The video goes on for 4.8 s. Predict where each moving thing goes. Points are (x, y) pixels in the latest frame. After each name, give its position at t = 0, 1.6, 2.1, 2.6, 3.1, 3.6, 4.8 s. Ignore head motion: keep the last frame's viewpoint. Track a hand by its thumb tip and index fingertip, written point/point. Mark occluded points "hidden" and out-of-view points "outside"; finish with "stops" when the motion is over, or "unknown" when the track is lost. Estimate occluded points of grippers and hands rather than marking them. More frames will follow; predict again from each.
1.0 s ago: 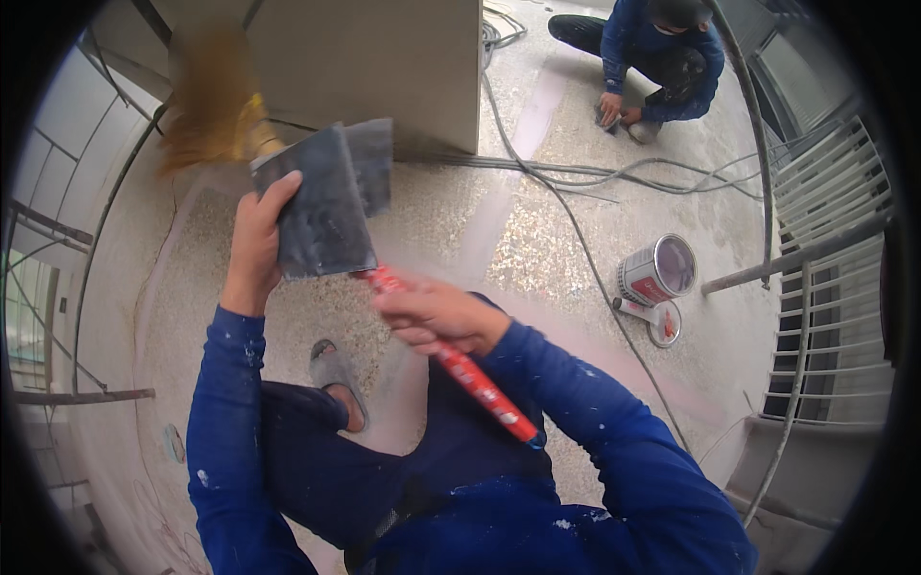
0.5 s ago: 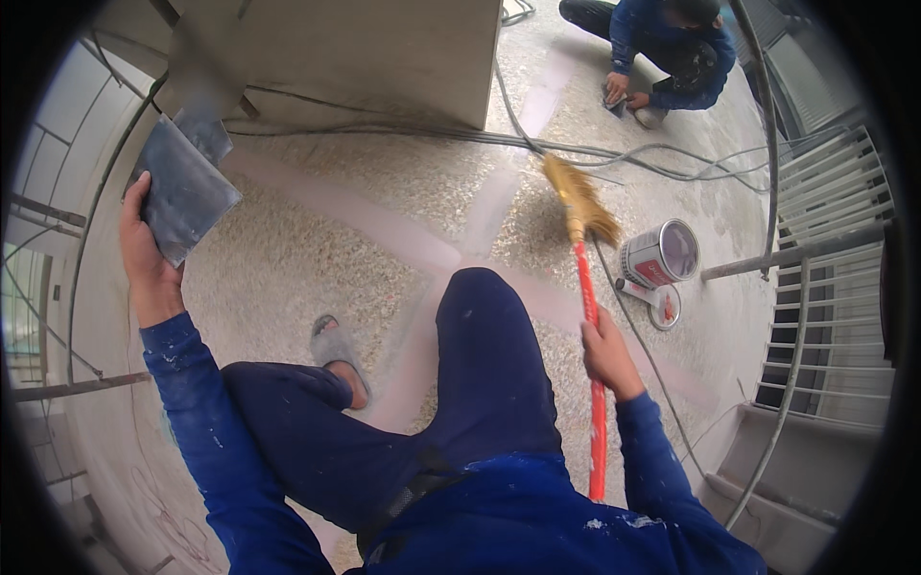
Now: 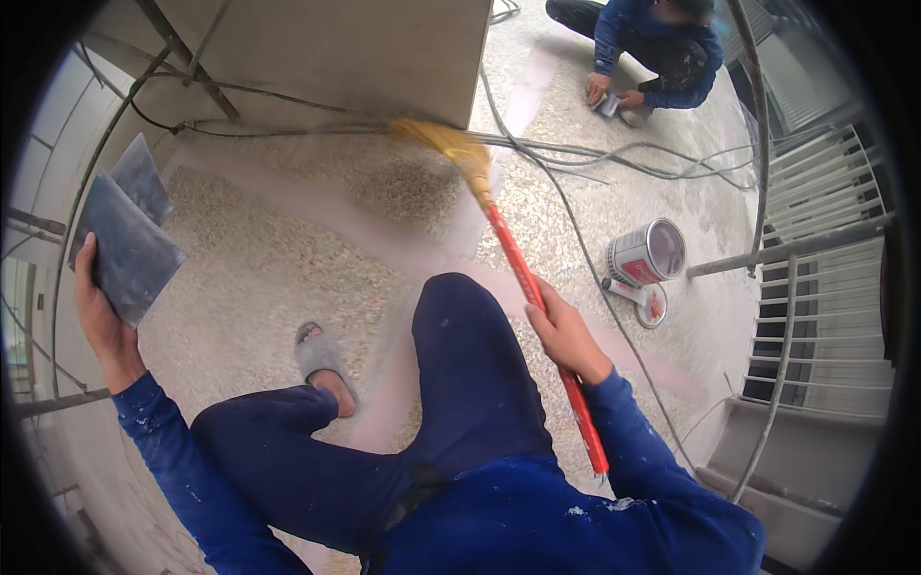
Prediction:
straw broom with red handle: (507, 241) (639, 248) (657, 303) (562, 254) (713, 386) (568, 247) (569, 249)
bunch of flat metal scrapers: (127, 234) (127, 244) (147, 231) (166, 219) (185, 208) (168, 221) (166, 219)
left hand: (88, 243)/(101, 229) (80, 263)/(86, 230) unknown
right hand: (532, 306)/(532, 276) (726, 297)/(712, 266) (721, 310)/(706, 294) (619, 285)/(604, 264) (793, 402)/(781, 381) (614, 256)/(607, 247) (587, 278)/(585, 269)

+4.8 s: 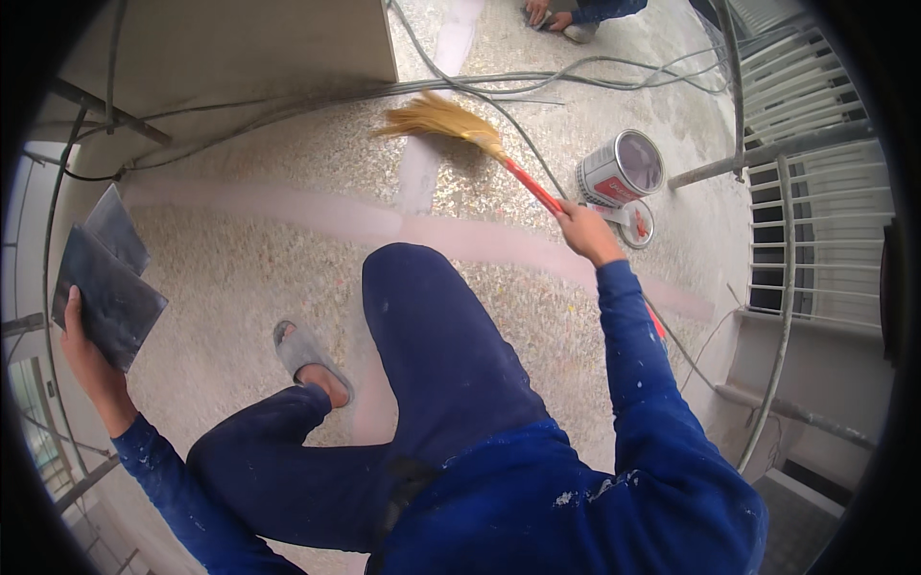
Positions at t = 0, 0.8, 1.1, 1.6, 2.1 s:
straw broom with red handle: (528, 183) (399, 188) (409, 187) (491, 178) (708, 375)
bunch of flat metal scrapers: (109, 280) (106, 270) (104, 272) (105, 265) (122, 261)
left hand: (71, 296)/(87, 283) (71, 285)/(85, 270) (69, 284)/(84, 271) (73, 277)/(82, 266) (91, 268)/(98, 252)
right hand: (555, 211)/(551, 201) (443, 220)/(438, 207) (461, 224)/(456, 208) (551, 241)/(547, 220) (756, 412)/(752, 395)

